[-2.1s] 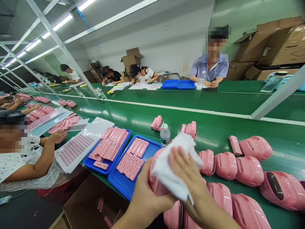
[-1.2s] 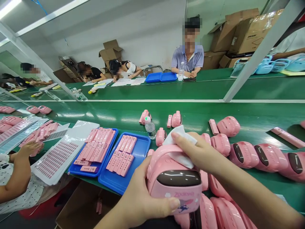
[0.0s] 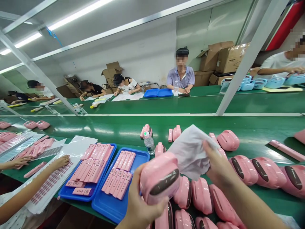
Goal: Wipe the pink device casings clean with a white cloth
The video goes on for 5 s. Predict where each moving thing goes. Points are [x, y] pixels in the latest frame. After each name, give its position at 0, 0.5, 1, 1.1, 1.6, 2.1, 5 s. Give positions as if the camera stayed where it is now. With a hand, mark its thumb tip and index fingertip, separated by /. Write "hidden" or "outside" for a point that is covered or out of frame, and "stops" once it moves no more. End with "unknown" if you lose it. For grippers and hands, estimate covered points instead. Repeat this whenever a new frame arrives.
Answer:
white cloth: [192, 151] [160, 176] [185, 168] [182, 162] [179, 159] [172, 168] hidden
pink device casing with handle: [160, 178] [163, 162] [167, 175] [168, 178] [168, 179] hidden hidden
left hand: [165, 193]/[151, 164] [162, 176]/[163, 171] unknown
right hand: [198, 142]/[185, 141] [154, 204]/[144, 187] [179, 178]/[176, 154] [180, 170]/[174, 151] [180, 158]/[170, 157] [170, 185]/[165, 165] unknown

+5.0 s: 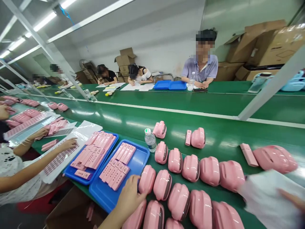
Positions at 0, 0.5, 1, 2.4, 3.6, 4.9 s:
white cloth: hidden [143, 135] [186, 121] [110, 171] [163, 173] [150, 172]
pink device casing with handle: [147, 179] [128, 181] [99, 184] [105, 182] [131, 188] [135, 209]
small clear plastic bottle: [151, 140] [147, 143] [173, 124] [148, 140] stops

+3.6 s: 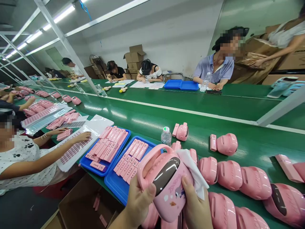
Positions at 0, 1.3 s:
white cloth: [194, 172] [186, 169]
pink device casing with handle: [164, 183] [173, 204]
left hand: [152, 184]/[158, 159] [186, 190]/[186, 181]
right hand: [181, 174]/[186, 157] [174, 169]/[169, 161]

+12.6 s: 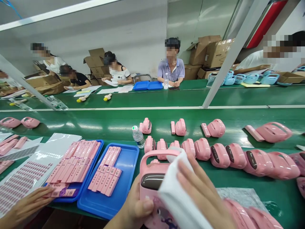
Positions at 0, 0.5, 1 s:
pink device casing with handle: hidden [164, 193] [175, 197]

